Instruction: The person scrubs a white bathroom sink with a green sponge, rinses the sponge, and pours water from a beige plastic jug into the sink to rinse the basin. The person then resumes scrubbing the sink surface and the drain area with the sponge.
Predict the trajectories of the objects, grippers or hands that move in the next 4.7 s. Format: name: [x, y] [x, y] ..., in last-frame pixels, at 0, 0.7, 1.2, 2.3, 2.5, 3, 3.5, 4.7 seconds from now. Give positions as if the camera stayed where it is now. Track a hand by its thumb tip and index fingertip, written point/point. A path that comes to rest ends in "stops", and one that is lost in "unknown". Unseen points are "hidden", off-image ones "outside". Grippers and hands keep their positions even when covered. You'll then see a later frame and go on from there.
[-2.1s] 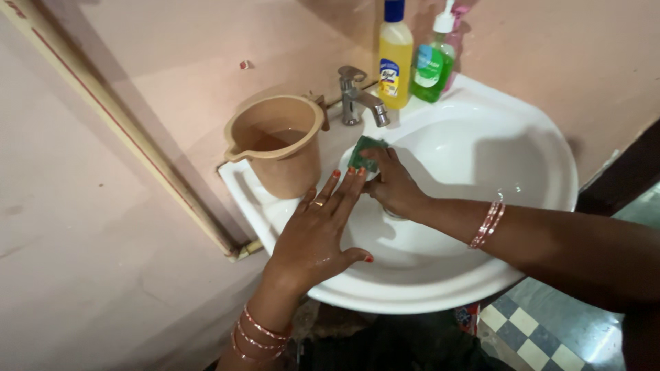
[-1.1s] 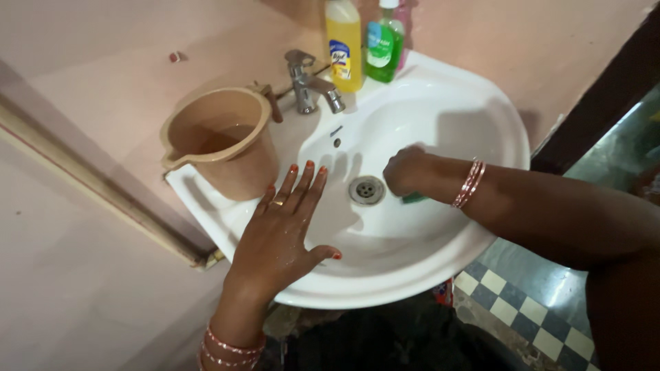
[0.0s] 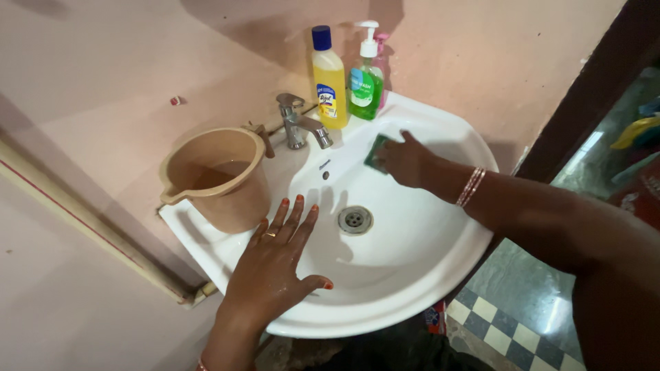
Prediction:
green sponge: [381, 154] [416, 173] [384, 154] [442, 215] [423, 248] [376, 293] [357, 303] [312, 299]
left hand: [332, 285]/[316, 200] [332, 286]/[314, 201] [332, 285]/[314, 200] [332, 283]/[316, 200] [332, 280]/[315, 201] [322, 252]/[314, 208] [317, 248]/[314, 206] [262, 250]/[307, 198]
right hand: [393, 168]/[378, 163] [416, 164]/[414, 160] [402, 160]/[400, 156] [452, 223]/[453, 211] [436, 243]/[435, 236] [410, 308]/[385, 297] [413, 312]/[367, 303] [369, 323]/[322, 306]

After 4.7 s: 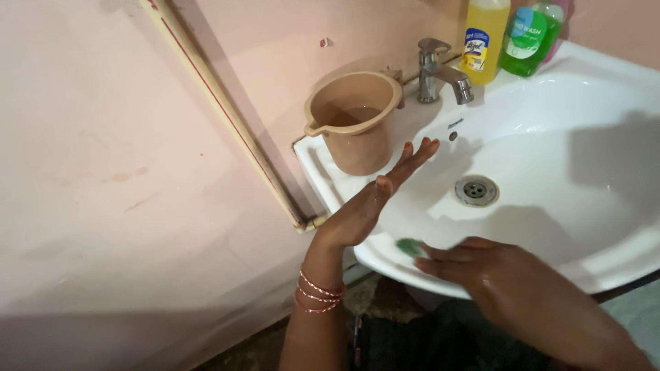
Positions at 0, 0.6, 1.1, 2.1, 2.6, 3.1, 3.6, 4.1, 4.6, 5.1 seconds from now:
green sponge: [411, 247] [418, 244] [518, 227] [486, 201] [456, 179] [490, 213] [435, 193] [435, 196] [448, 186] [501, 149]
left hand: [384, 183]/[432, 148] [384, 183]/[431, 143] [398, 183]/[440, 152] [404, 182]/[443, 158] [408, 181]/[447, 155] [414, 186]/[449, 158] stops
right hand: [466, 288]/[420, 257] [475, 273]/[426, 249] [512, 233]/[537, 266] [520, 220]/[508, 211] [477, 206]/[453, 194] [483, 206]/[478, 210] [467, 219]/[434, 210] [466, 223]/[439, 208] [469, 220]/[442, 204] [505, 184]/[473, 166]

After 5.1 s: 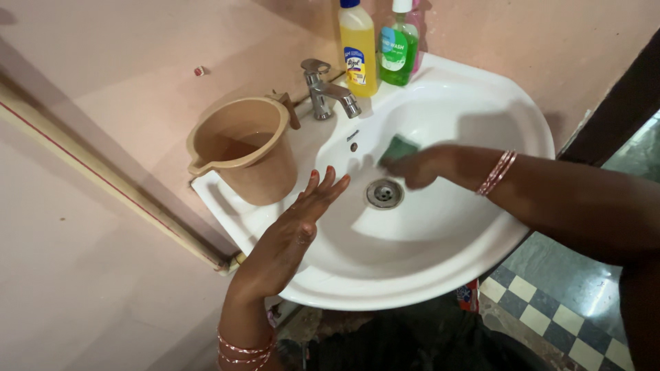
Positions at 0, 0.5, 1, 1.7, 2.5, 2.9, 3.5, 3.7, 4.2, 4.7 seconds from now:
green sponge: [398, 154] [412, 139] [354, 207] [367, 185] [411, 180] [339, 222] [397, 203] [408, 153] [344, 199] [339, 189]
right hand: [408, 184]/[379, 172] [418, 172]/[403, 168] [375, 194]/[355, 197] [394, 195]/[368, 206] [411, 184]/[414, 178] [382, 228]/[355, 232] [405, 199]/[411, 196] [414, 173]/[413, 168] [385, 213]/[338, 214] [365, 201]/[332, 211]

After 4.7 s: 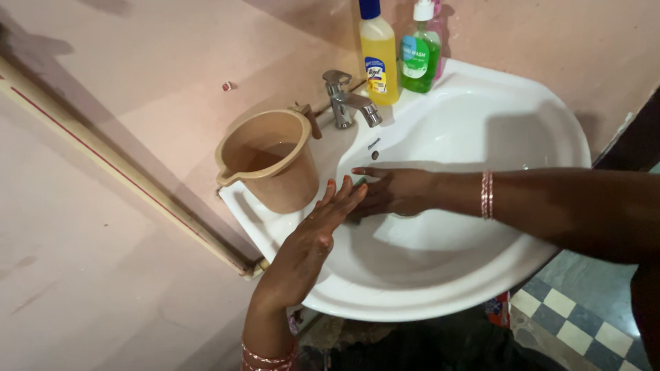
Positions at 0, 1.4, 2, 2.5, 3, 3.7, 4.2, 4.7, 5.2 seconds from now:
green sponge: [357, 196] [363, 143] [387, 132] [423, 110] [416, 110] [350, 161] [344, 247] [363, 273] [344, 255]
left hand: [328, 236]/[362, 191] [326, 235]/[363, 191] [327, 233]/[363, 192] [329, 236]/[361, 193] [327, 236]/[360, 193] [320, 232]/[345, 181] [318, 233]/[340, 178] [314, 234]/[341, 179] [312, 236]/[337, 178]
right hand: [384, 208]/[351, 218] [382, 176]/[361, 144] [390, 157]/[387, 124] [417, 124]/[430, 94] [408, 129]/[420, 96] [366, 193]/[348, 158] [364, 239]/[330, 233] [370, 262]/[365, 275] [366, 244]/[337, 252]

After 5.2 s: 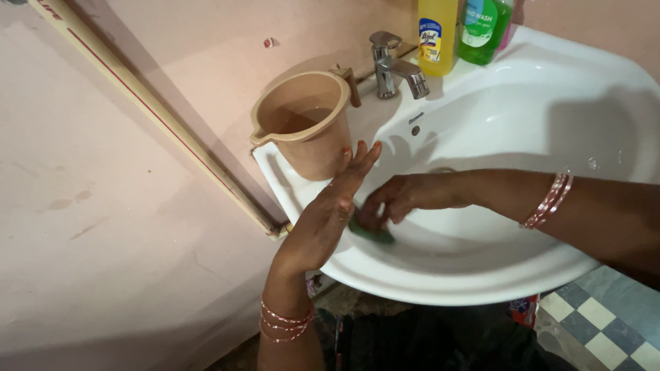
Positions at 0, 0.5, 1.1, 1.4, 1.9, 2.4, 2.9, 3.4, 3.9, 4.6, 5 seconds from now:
green sponge: [371, 230] [360, 190] [397, 256] [383, 240] [409, 182] [462, 198] [442, 200] [486, 211] [504, 169] [510, 136] [511, 91]
left hand: [343, 204]/[376, 150] [343, 202]/[376, 146] [345, 206]/[378, 153] [345, 203]/[380, 155] [346, 203]/[383, 158] [349, 202]/[385, 160] [399, 246]/[393, 167] [388, 242]/[382, 170] [387, 239]/[378, 217] [385, 235]/[365, 233] [384, 236]/[365, 232]
right hand: [396, 222]/[365, 226] [385, 209]/[356, 173] [393, 241]/[392, 256] [394, 224]/[382, 237] [426, 194]/[401, 178] [445, 190]/[460, 193] [425, 197]/[433, 198] [479, 212]/[477, 211] [505, 170]/[508, 164] [507, 131]/[518, 127] [509, 106]/[518, 96]

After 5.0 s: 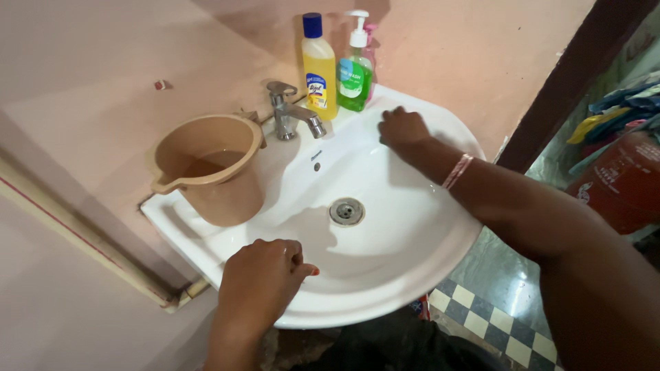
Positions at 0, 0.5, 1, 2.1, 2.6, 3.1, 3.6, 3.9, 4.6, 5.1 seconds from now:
green sponge: [384, 130] [441, 170] [452, 194] [368, 283] [367, 291] [369, 298] [335, 292] [291, 277] [274, 259] [302, 275]
left hand: [314, 270]/[294, 272] [314, 270]/[290, 277] [313, 268]/[289, 275] [334, 273]/[308, 206] [331, 283]/[306, 195] [388, 330]/[374, 257] [375, 361]/[327, 284] [346, 339]/[294, 271] [328, 304]/[277, 248] [340, 335]/[291, 258]
right hand: [385, 141]/[389, 133] [448, 162]/[445, 159] [483, 195]/[458, 193] [426, 353]/[385, 275] [433, 362]/[393, 284] [443, 363]/[388, 280] [463, 241]/[423, 229] [442, 244]/[423, 235] [432, 259]/[406, 211] [438, 266]/[410, 209]

